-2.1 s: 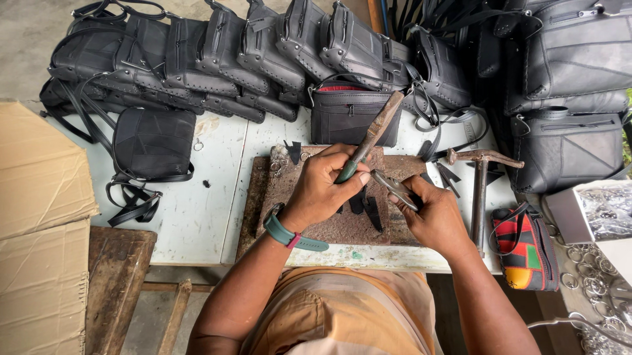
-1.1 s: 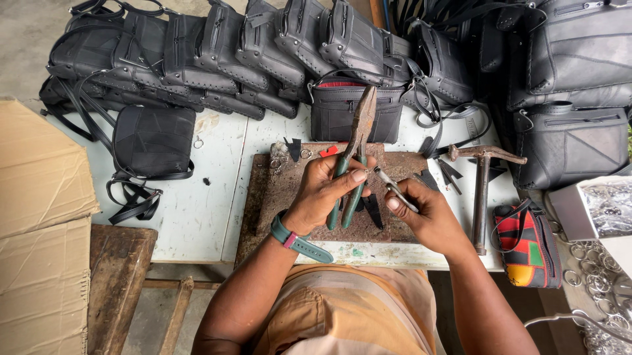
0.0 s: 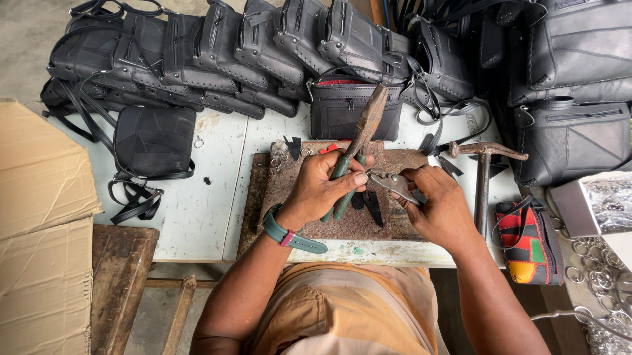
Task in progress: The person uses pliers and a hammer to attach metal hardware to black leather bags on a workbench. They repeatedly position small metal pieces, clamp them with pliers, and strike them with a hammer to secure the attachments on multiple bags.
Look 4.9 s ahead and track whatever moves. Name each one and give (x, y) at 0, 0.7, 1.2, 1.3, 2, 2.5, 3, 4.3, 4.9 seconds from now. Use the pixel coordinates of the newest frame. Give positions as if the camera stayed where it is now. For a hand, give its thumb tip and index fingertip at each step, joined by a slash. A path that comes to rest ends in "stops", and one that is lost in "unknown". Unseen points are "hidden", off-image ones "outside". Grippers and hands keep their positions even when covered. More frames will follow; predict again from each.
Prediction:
green-handled pliers: (355, 153) (360, 160) (347, 160) (335, 177) (337, 191) (340, 185) (334, 181) (332, 180) (332, 186)
silver slip-joint pliers: (398, 187) (399, 194) (415, 187) (422, 185) (425, 187) (423, 185) (416, 188) (425, 176) (424, 170)
small metal ring: (368, 174) (371, 179) (392, 169) (396, 169) (394, 178) (397, 166) (384, 179) (389, 168) (390, 162)
left hand: (362, 177)/(364, 172) (363, 185)/(363, 184) (345, 195)/(352, 183) (330, 205)/(338, 191) (322, 212)/(328, 202) (329, 200)/(328, 192) (316, 196)/(319, 186) (313, 195)/(314, 188) (328, 208)/(324, 199)
right hand: (402, 199)/(403, 174) (390, 205)/(399, 190) (407, 194)/(419, 187) (415, 190)/(427, 184) (434, 196)/(440, 182) (420, 192)/(428, 186) (422, 197)/(429, 178) (442, 176)/(452, 170) (435, 172)/(446, 167)

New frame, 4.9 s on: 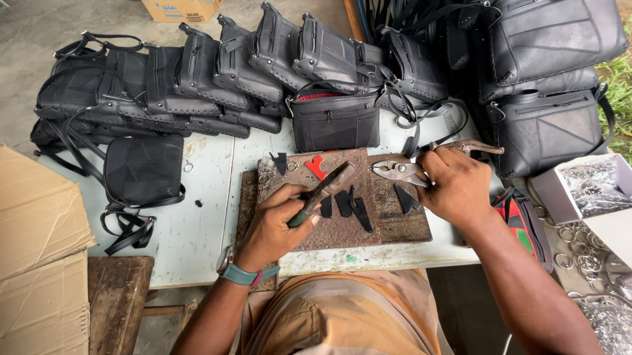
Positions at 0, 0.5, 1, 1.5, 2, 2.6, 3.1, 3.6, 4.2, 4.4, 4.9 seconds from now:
green-handled pliers: (316, 196) (289, 207) (276, 216) (260, 226) (260, 226) (260, 226) (281, 211) (244, 230) stops
silver slip-joint pliers: (405, 173) (384, 186) (380, 193) (380, 204) (375, 202) (371, 202) (396, 194) (394, 195) (385, 201) (389, 200) (393, 200)
small metal ring: (372, 168) (351, 180) (345, 189) (350, 190) (350, 184) (349, 183) (378, 173) (377, 172) (363, 181) (367, 182) (369, 187)
left hand: (315, 219)/(311, 210) (309, 228)/(296, 198) (339, 191)/(344, 182) (343, 189)/(344, 182) (340, 186)/(341, 176) (328, 187)/(329, 182) (303, 202)/(306, 199) (307, 170)/(314, 172) (347, 180)/(349, 177) (354, 182)/(357, 179) (361, 191)/(363, 187)
right hand: (416, 173)/(426, 167) (397, 193)/(400, 180) (394, 197)/(394, 188) (376, 219)/(380, 215) (369, 214)/(374, 214) (365, 214)/(375, 222) (388, 208)/(397, 218) (388, 209)/(396, 219) (379, 208)/(404, 213) (380, 207)/(396, 207) (385, 207)/(396, 198)

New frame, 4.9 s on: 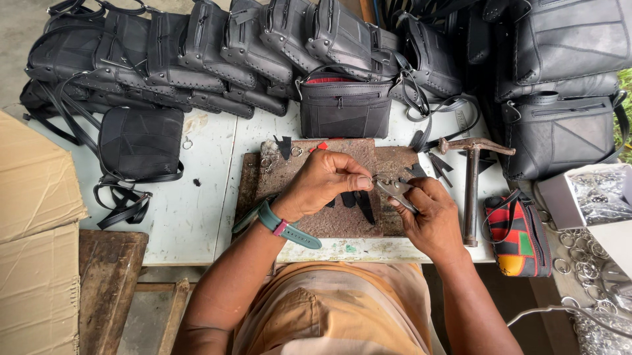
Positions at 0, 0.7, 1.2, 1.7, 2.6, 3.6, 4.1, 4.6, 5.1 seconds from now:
silver slip-joint pliers: (398, 195) (402, 201) (410, 208) (383, 212) (378, 209) (382, 203) (382, 205) (383, 206) (410, 200)
small metal ring: (375, 180) (375, 181) (391, 189) (362, 193) (357, 190) (360, 183) (362, 184) (366, 186) (396, 180)
small black leather pull tab: (331, 202) (331, 202) (328, 199) (350, 185) (347, 191) (343, 192) (345, 197) (366, 189) (380, 183)
left hand: (367, 183)/(369, 180) (363, 186)/(366, 182) (324, 202)/(332, 202) (349, 191)/(351, 181) (349, 189)/(351, 184) (353, 188)/(351, 183) (357, 191)/(352, 188) (355, 195)/(357, 190) (365, 99)/(358, 94)
right hand: (389, 201)/(401, 193) (401, 203)/(422, 211) (399, 211)/(410, 208) (374, 222)/(383, 236) (373, 219)/(380, 228) (377, 211)/(389, 199) (391, 214)/(392, 208) (390, 214)/(390, 206) (404, 201)/(411, 206)

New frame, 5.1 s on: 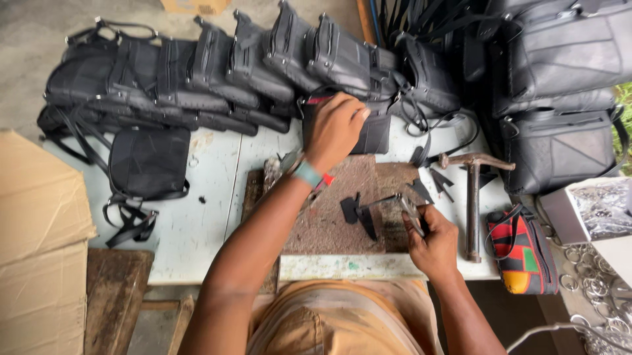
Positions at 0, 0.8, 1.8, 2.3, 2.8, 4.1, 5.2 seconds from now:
silver slip-joint pliers: (413, 216) (412, 217) (442, 207) (403, 237) (400, 235) (351, 196) (428, 225)
black leather bag with red lining: (348, 125) (358, 139) (318, 208) (328, 204) (328, 205) (327, 169) (361, 184)
small metal ring: (398, 195) (398, 197) (432, 195) (378, 234) (374, 231) hidden hidden
left hand: (365, 117)/(359, 113) (366, 127)/(361, 121) (320, 184)/(321, 184) (356, 232)/(354, 224) (361, 236)/(362, 232) (335, 185)/(335, 177) (384, 221)/(389, 213)
right hand: (407, 216)/(414, 221) (413, 225)/(415, 221) (426, 202)/(441, 207) (401, 243)/(403, 233) (397, 244)/(401, 236) (355, 203)/(358, 200) (435, 237)/(460, 233)

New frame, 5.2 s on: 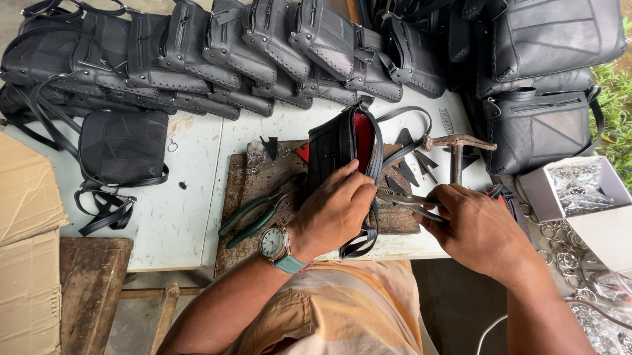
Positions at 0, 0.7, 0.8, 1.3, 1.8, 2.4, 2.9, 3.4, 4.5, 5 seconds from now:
silver slip-joint pliers: (410, 203) (420, 208) (420, 208) (399, 217) (393, 209) (393, 213) (391, 217) (392, 221) (428, 181) (422, 190)
black leather bag with red lining: (344, 163) (349, 164) (350, 165) (349, 166) (354, 171) (354, 173) (356, 175) (360, 176) (334, 165) (334, 182)
left hand: (367, 200)/(372, 192) (377, 202)/(380, 200) (377, 203)/(379, 203) (369, 201)/(367, 195) (345, 210)/(350, 203) (343, 216)/(350, 208) (340, 221)/(351, 212) (341, 226)/(352, 217) (338, 202)/(338, 196) (329, 170)/(340, 101)
right hand: (417, 215)/(441, 210) (430, 221)/(446, 209) (430, 221)/(447, 209) (409, 232)/(417, 227) (417, 222)/(414, 185) (417, 220)/(416, 194) (415, 222)/(422, 207) (416, 223)/(426, 218) (415, 179)/(439, 166) (363, 156)/(362, 151)

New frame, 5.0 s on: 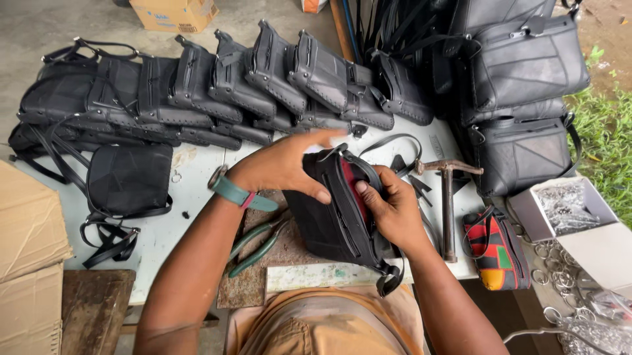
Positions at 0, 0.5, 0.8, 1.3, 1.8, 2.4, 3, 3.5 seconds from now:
black leather bag with red lining: (334, 210) (207, 104) (62, 86) (234, 177) (234, 202) (261, 212) (97, 196) (344, 46)
left hand: (329, 200)/(336, 136) (208, 96)/(207, 23) (65, 70)/outside (221, 159)/(224, 106) (234, 183)/(243, 133) (264, 203)/(279, 147) (124, 152)/(148, 111) (342, 45)/(317, 28)
right hand: (360, 185)/(359, 179) (450, 150)/(443, 161) (538, 149)/(529, 156) (313, 219)/(317, 182) (305, 207)/(305, 200) (310, 193)/(305, 159) (510, 196)/(498, 186) (458, 111)/(486, 55)

